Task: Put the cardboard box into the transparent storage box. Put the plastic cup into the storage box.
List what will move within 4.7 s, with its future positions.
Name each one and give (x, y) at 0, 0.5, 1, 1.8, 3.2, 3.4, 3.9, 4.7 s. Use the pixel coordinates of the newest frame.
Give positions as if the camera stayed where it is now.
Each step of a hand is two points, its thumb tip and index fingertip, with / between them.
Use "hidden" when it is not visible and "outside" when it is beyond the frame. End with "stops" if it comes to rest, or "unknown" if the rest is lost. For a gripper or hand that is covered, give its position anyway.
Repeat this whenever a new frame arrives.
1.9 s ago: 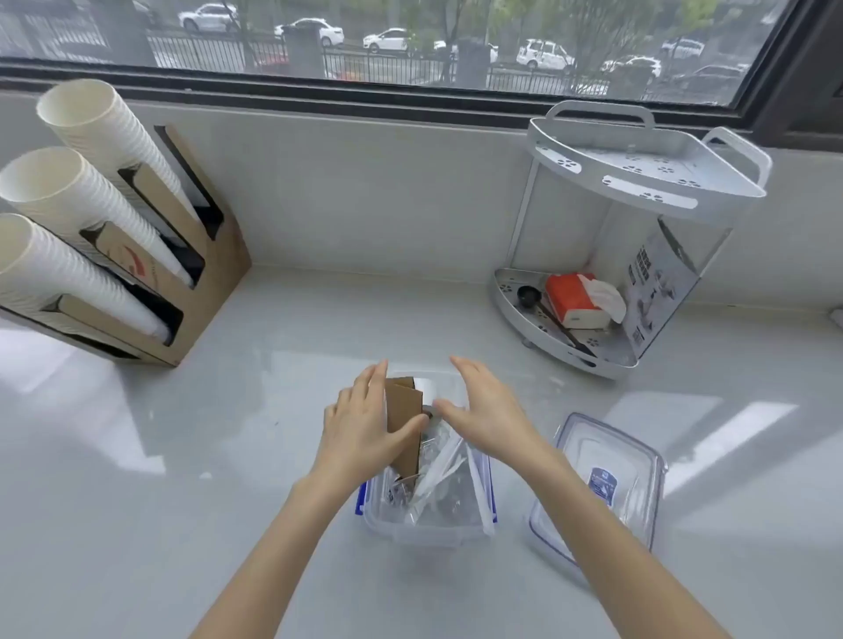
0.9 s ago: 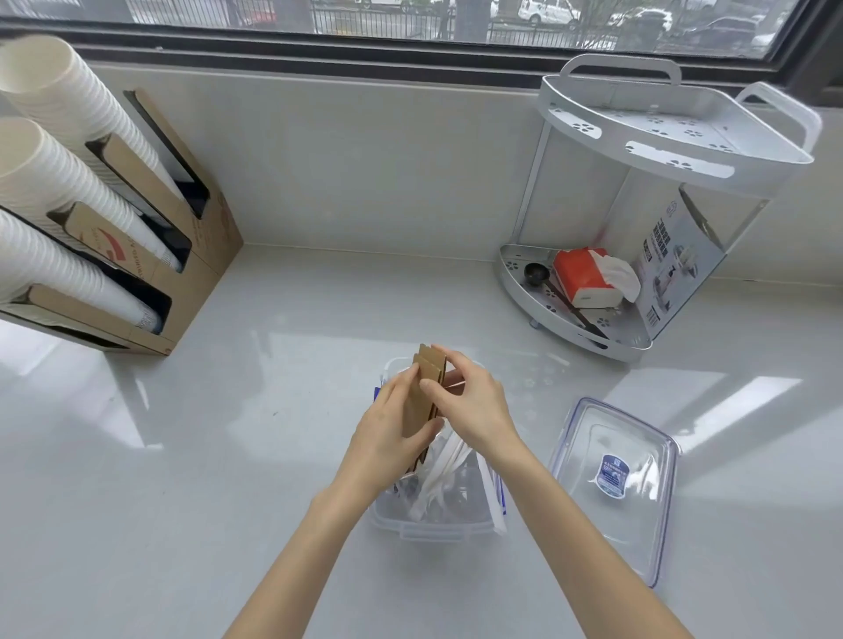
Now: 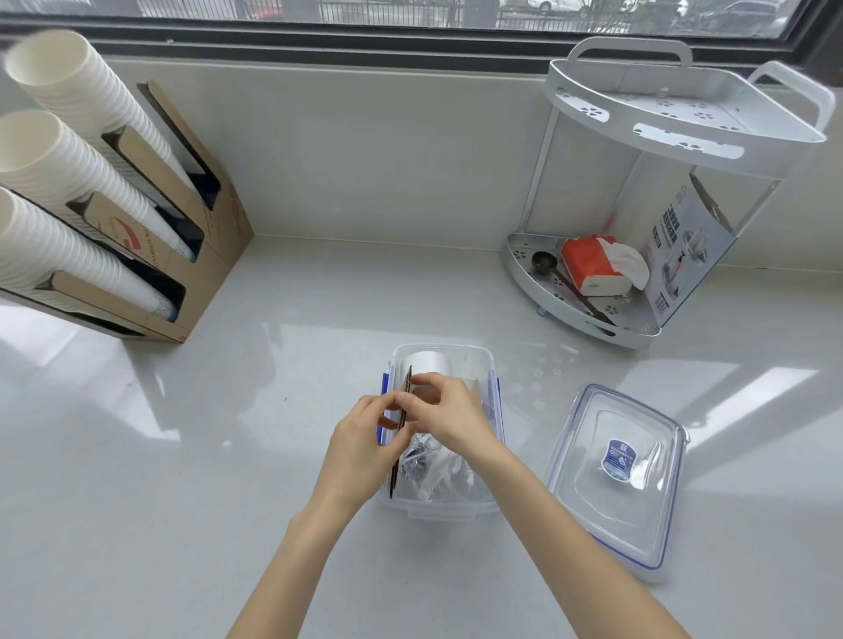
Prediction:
small clear plastic cup: hidden hidden (423, 430) (423, 434) (423, 420) (404, 417) (388, 410) (420, 418)
small clear plastic cup: hidden hidden hidden hidden hidden hidden (431, 418) (432, 381)
white wrapped straws and cutlery: (444, 465) (444, 465) (444, 465) (453, 435) (452, 463) stops
left hand: (414, 418)/(410, 389) (396, 428)/(391, 396) (409, 419)/(406, 400) (426, 446)/(429, 447) (430, 445)/(419, 391) (414, 436)/(395, 384) (399, 432)/(380, 382) (432, 438)/(418, 389)
right hand: (395, 392)/(407, 374) (397, 424)/(396, 399) (450, 405)/(439, 395) (473, 437)/(451, 431) (434, 391)/(431, 389) (443, 384)/(433, 379) (412, 429)/(412, 388) (425, 401)/(426, 361)

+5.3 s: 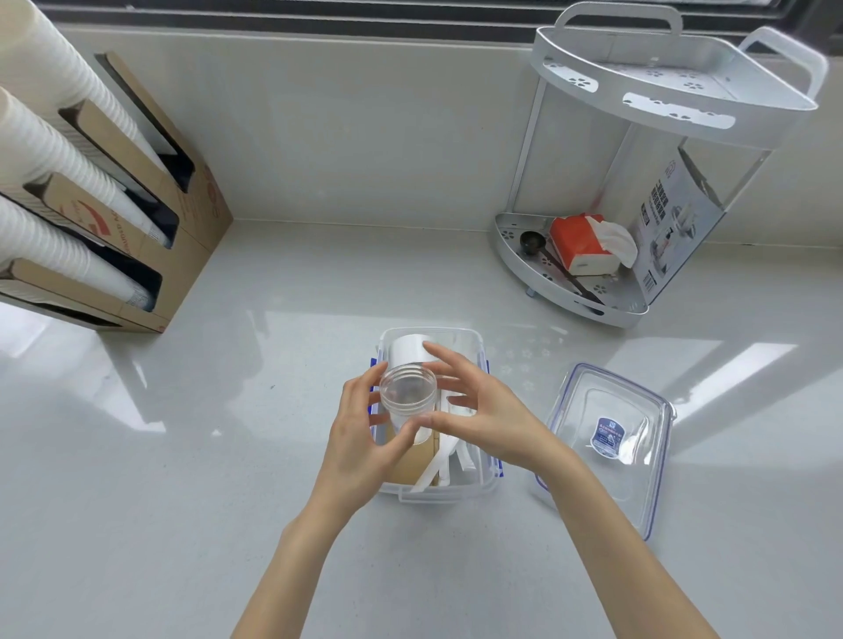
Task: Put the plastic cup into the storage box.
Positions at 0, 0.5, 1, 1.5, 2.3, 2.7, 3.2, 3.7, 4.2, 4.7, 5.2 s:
flat brown cardboard pieces: (414, 455) (418, 440) (417, 428) (413, 427) (412, 420) (392, 411) (372, 401) (360, 407) stops
small clear plastic cup: (410, 399) (462, 383) (465, 390) (465, 393) (461, 400) (459, 397) (410, 408) (400, 416) (392, 421) (400, 422) (399, 424)
small clear plastic cup: (408, 389) (462, 369) (466, 376) (467, 379) (463, 385) (461, 382) (411, 398) (402, 406) (394, 410) (403, 412) (401, 413)
white wrapped straws and cutlery: (447, 455) (447, 455) (447, 455) (447, 455) (447, 455) (447, 455) (447, 455) (447, 455) (430, 452) (444, 439) (444, 446)
left hand: (421, 416)/(389, 356) (419, 400)/(429, 390) (445, 424)/(445, 417) (404, 449)/(421, 432) (423, 458)/(392, 433) (396, 422)/(384, 368) (367, 419)/(380, 402) (416, 428)/(378, 397) (409, 429)/(385, 400) (414, 431)/(376, 405) (415, 429)/(374, 402)
right hand: (415, 414)/(415, 346) (470, 383)/(467, 362) (472, 390)/(469, 367) (472, 391)/(472, 370) (467, 397)/(464, 375) (463, 390)/(462, 368) (413, 399)/(416, 380) (401, 398)/(405, 381) (439, 424)/(406, 414) (444, 426)/(431, 425) (412, 412)/(400, 409)

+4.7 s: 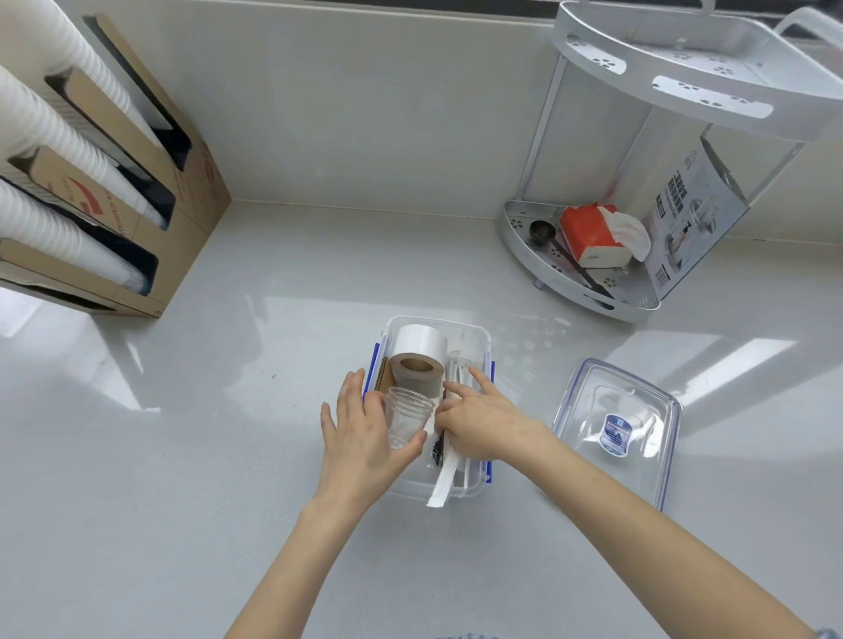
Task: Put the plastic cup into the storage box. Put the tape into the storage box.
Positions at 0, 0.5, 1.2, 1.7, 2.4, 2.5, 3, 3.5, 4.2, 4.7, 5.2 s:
small clear plastic cup: (407, 416) (408, 419) (408, 445) stops
small clear plastic cup: (410, 406) (406, 407) (408, 437) (410, 445) stops
white tape roll: (418, 352) (418, 352) (418, 352) (415, 349) (417, 368) (417, 371) (415, 370) (416, 371) stops
white wrapped straws and cutlery: (452, 435) (451, 441) (451, 441) (451, 441) (451, 441) (451, 441) (451, 441) (451, 441) (458, 418) stops
left hand: (421, 426)/(382, 398) (422, 424)/(380, 395) (403, 422)/(396, 398) (402, 370)/(397, 344) (430, 376)/(407, 328) (431, 384)/(407, 330) (423, 384)/(406, 332) (423, 385)/(408, 332) (470, 438)/(448, 435) (469, 427)/(459, 441) (470, 426)/(478, 427)
right hand: (451, 421)/(437, 419) (420, 407)/(408, 404) (422, 387)/(409, 382) (430, 353)/(428, 325) (424, 346)/(434, 342) (428, 347)/(434, 345) (423, 391)/(427, 328) (444, 385)/(430, 320) (484, 390)/(487, 384) (471, 428)/(489, 414) (482, 416)/(489, 410)

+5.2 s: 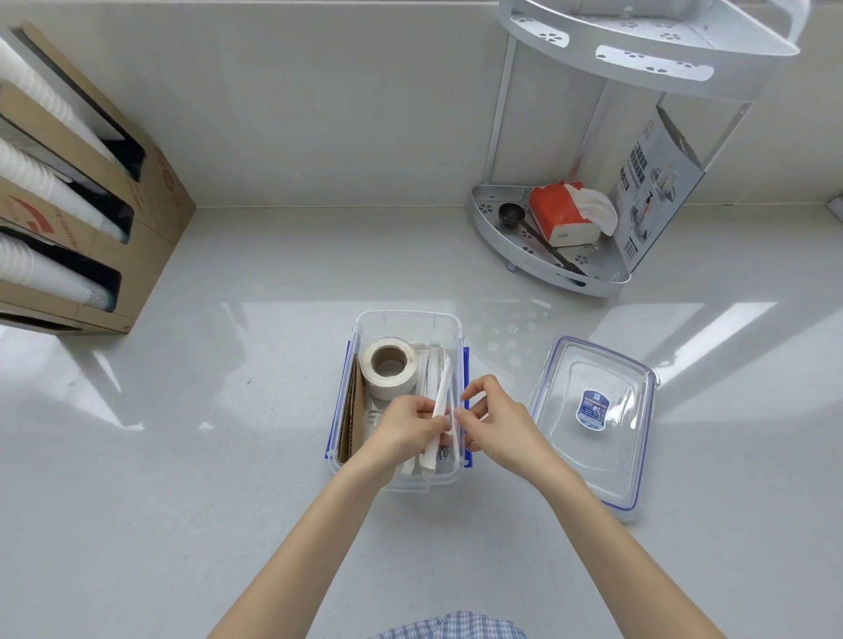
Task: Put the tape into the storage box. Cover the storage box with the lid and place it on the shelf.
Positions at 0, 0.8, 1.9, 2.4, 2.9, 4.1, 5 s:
transparent storage box with blue latches: (403, 401) (403, 401) (404, 401) (419, 412) (425, 418) stops
left hand: (445, 414)/(453, 415) (449, 410)/(442, 371) (350, 385)/(351, 355) (361, 422)/(357, 398) (381, 445)/(363, 406) (550, 400)/(539, 373) (583, 421)/(548, 389)
right hand: (456, 403)/(463, 396) (450, 403)/(461, 392) (455, 403)/(459, 387) (479, 415)/(477, 396) (483, 421)/(482, 407) (643, 422)/(630, 410) (657, 429)/(649, 417)

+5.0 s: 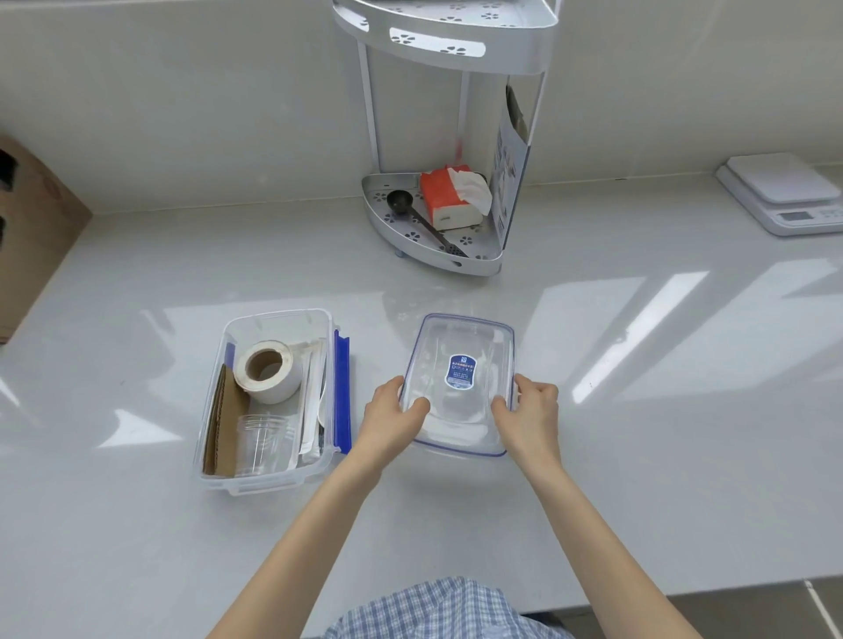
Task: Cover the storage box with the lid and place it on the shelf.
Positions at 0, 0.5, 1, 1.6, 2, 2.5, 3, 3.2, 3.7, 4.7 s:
clear lid with blue rim: (460, 382) (363, 350) (270, 389) (267, 392) (268, 392) (268, 389) (272, 392) (276, 392) (271, 392) (268, 394)
left hand: (419, 393)/(400, 366) (296, 390)/(288, 348) (203, 433)/(196, 396) (208, 417)/(204, 392) (206, 416)/(216, 399) (210, 412)/(211, 393) (213, 415)/(209, 395) (214, 415)/(210, 395) (215, 413)/(211, 395) (216, 414)/(223, 404)
right hand: (501, 396)/(501, 385) (413, 362)/(428, 333) (322, 392)/(338, 359) (314, 395)/(331, 361) (315, 389)/(333, 356) (312, 386)/(330, 354) (309, 393)/(340, 364) (310, 392)/(362, 384) (311, 393)/(332, 385) (312, 389)/(327, 387)

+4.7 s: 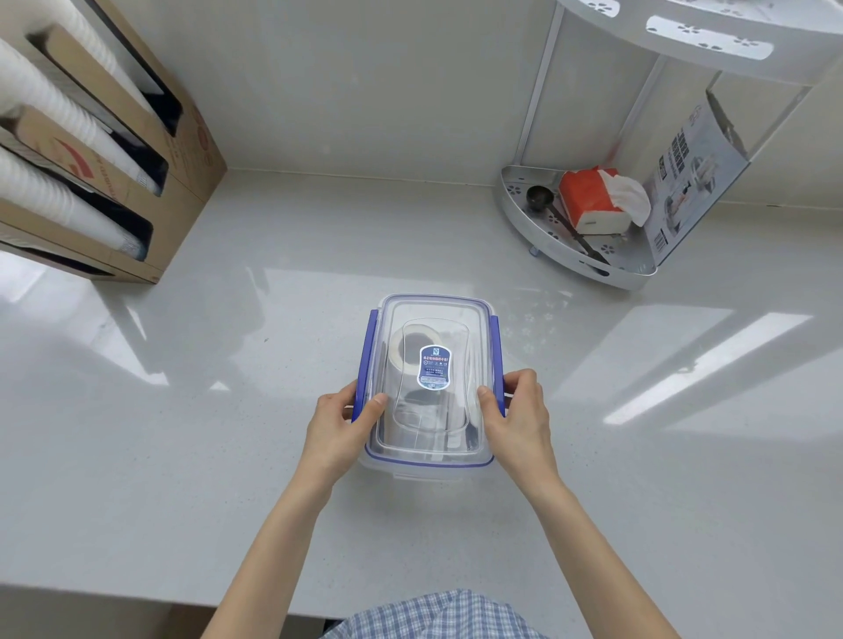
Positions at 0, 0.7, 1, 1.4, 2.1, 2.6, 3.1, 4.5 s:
transparent storage box with blue latches: (429, 391) (431, 390) (438, 389) (468, 352) (641, 119) outside outside outside
clear lid with blue rim: (431, 379) (433, 378) (439, 379) (471, 336) (667, 55) outside outside outside
left hand: (385, 392)/(379, 381) (382, 392)/(375, 381) (389, 396)/(388, 388) (416, 352)/(411, 346) (574, 95)/(548, 111) outside outside outside
right hand: (481, 383)/(496, 384) (472, 401)/(495, 385) (483, 406)/(486, 396) (523, 365)/(514, 357) (788, 69)/(745, 76) outside outside outside

